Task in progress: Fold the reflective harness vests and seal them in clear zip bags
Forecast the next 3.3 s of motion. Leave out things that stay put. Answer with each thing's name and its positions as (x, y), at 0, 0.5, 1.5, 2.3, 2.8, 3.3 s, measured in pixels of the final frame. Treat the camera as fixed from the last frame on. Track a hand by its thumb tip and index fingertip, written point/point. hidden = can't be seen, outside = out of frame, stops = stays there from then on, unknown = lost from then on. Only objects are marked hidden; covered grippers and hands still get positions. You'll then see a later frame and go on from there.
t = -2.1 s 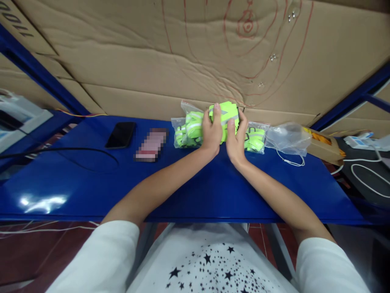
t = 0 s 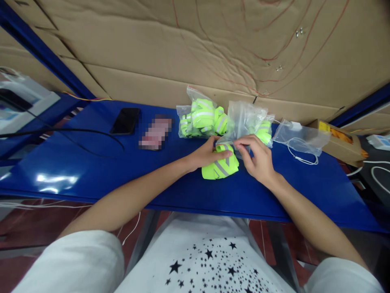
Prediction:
folded neon reflective harness vest: (221, 163) (219, 149) (223, 157) (219, 156) (224, 157) (224, 151)
empty clear zip bag: (245, 122) (244, 111) (235, 124) (241, 117) (282, 103) (288, 140)
left hand: (234, 153)/(227, 142) (223, 132)/(218, 134) (232, 152)/(218, 128) (227, 143)/(216, 139) (231, 150)/(223, 130) (220, 137)/(225, 134)
right hand: (238, 147)/(232, 144) (240, 145)/(235, 139) (241, 145)/(239, 138) (236, 148)/(232, 145) (264, 134)/(265, 123) (223, 152)/(227, 146)

